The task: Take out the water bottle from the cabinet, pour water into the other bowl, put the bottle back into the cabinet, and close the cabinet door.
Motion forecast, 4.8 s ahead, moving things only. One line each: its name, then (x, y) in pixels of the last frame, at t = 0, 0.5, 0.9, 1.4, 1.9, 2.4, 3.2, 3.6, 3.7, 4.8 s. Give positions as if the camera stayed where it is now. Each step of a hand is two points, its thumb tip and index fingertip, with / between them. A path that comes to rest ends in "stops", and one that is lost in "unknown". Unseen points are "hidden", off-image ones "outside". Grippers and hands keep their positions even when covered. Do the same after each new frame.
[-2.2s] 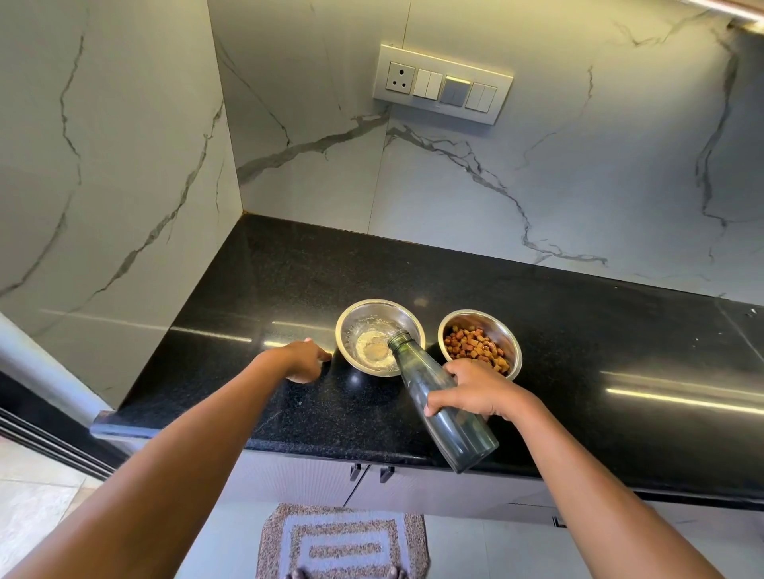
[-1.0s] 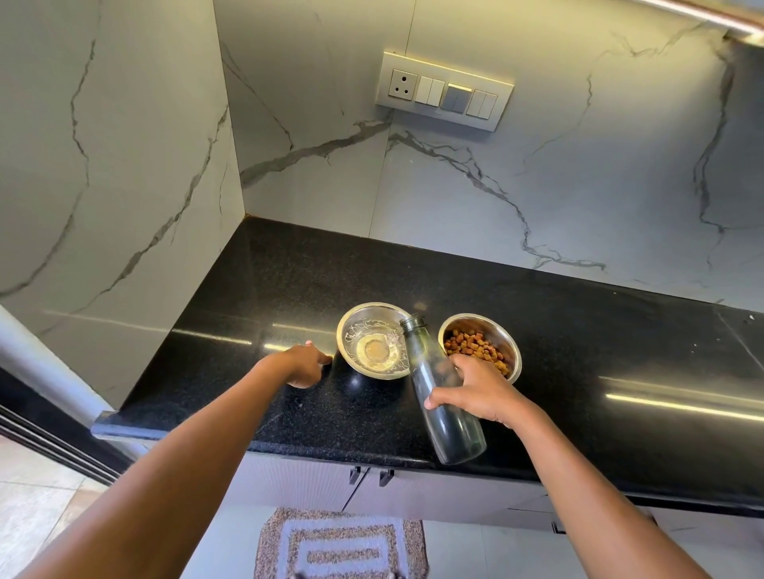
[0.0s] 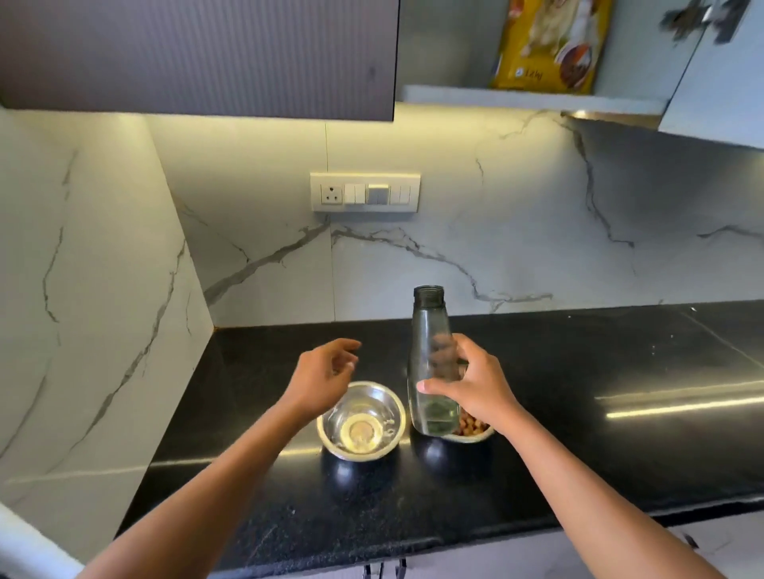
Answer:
translucent gray water bottle: (432, 362) (494, 107) outside outside outside outside outside outside outside hidden
cabinet door with instruction sheet: (722, 72) (722, 72) (722, 72) (722, 72) (722, 72) (722, 72) (722, 72) (722, 72) outside outside
left hand: (350, 365)/(358, 346) (469, 124)/(461, 92) (530, 2)/outside (464, 58)/(452, 7) (461, 59)/(444, 20) (468, 41)/outside (611, 232)/(575, 169) outside outside (493, 134)/(470, 49)
right hand: (419, 389)/(432, 348) (473, 134)/(499, 103) outside (445, 18)/outside (442, 19)/outside (492, 25)/outside (731, 254)/(761, 190) outside unknown

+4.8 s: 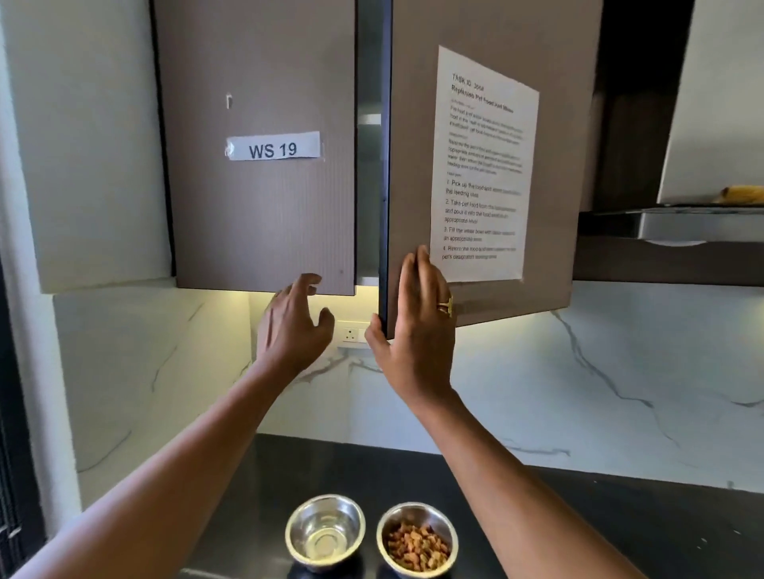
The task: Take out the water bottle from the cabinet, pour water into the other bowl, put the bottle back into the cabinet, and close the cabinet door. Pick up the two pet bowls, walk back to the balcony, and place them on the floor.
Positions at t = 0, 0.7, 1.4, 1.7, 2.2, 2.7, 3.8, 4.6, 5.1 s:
steel water bowl: (325, 531) (325, 531) (325, 531) (325, 531) (325, 531) (325, 531) (323, 545) (313, 551) (274, 570)
steel bowl of kibble: (417, 541) (417, 541) (417, 541) (417, 541) (417, 541) (417, 541) (415, 543) (404, 533) (372, 534)
cabinet door with instruction sheet: (487, 149) (460, 156) (458, 170) (449, 174) (447, 207) (447, 207) hidden hidden hidden
left hand: (328, 312)/(317, 280) (328, 286)/(338, 248) (315, 301)/(336, 258) (316, 303)/(337, 259) (323, 361)/(334, 322) (310, 517)/(311, 478) (292, 546)/(298, 559) (287, 559)/(298, 573) outside
right hand: (379, 307)/(415, 259) (352, 297)/(374, 257) (361, 295)/(373, 267) (363, 296)/(372, 267) (367, 373)/(372, 341) (402, 499)/(416, 467) (446, 547)/(443, 552) (436, 524)/(434, 537) (403, 515)/(404, 533)

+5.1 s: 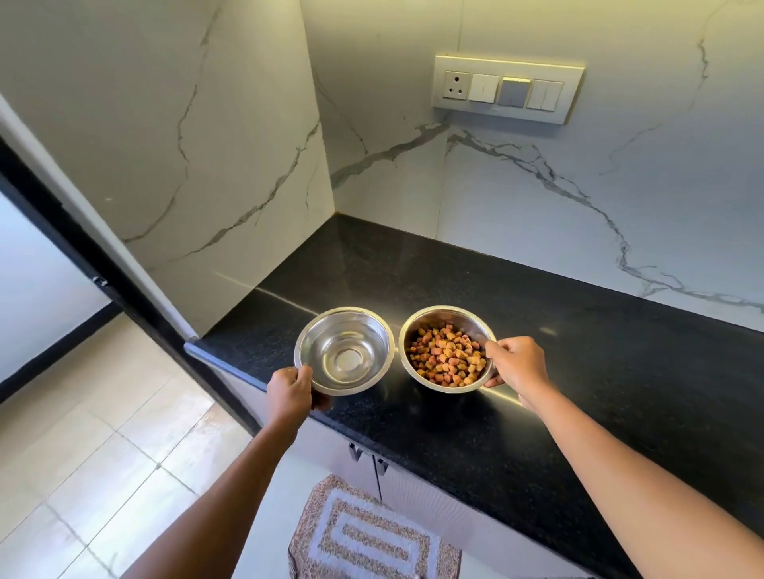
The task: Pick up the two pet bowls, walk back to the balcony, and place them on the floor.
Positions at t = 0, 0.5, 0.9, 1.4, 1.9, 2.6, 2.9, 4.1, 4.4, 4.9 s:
steel water bowl: (345, 351) (234, 411) (116, 496) outside outside outside outside outside outside outside
steel bowl of kibble: (448, 350) (355, 379) (266, 421) (140, 467) (21, 446) outside outside outside outside (31, 347)
left hand: (307, 373)/(319, 386) (187, 450)/(203, 469) (55, 558)/(82, 573) outside outside outside outside outside outside outside
right hand: (489, 347)/(485, 365) (393, 368)/(396, 390) (304, 408)/(304, 428) (174, 449)/(180, 471) (54, 416)/(54, 432) outside outside outside outside (44, 336)/(35, 339)

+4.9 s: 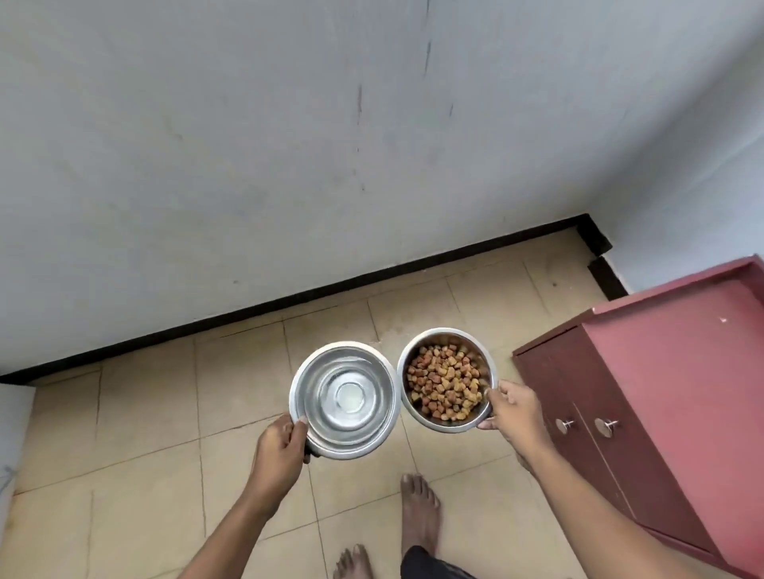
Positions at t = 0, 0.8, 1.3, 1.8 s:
steel bowl of kibble: (448, 380) (419, 385) stops
left hand: (301, 418)/(306, 443) (330, 410)/(335, 417) (335, 408)/(341, 411) (339, 399)/(337, 411)
right hand: (493, 398)/(484, 407) (444, 395)/(438, 395) (441, 394)/(437, 394) (435, 391)/(438, 397)

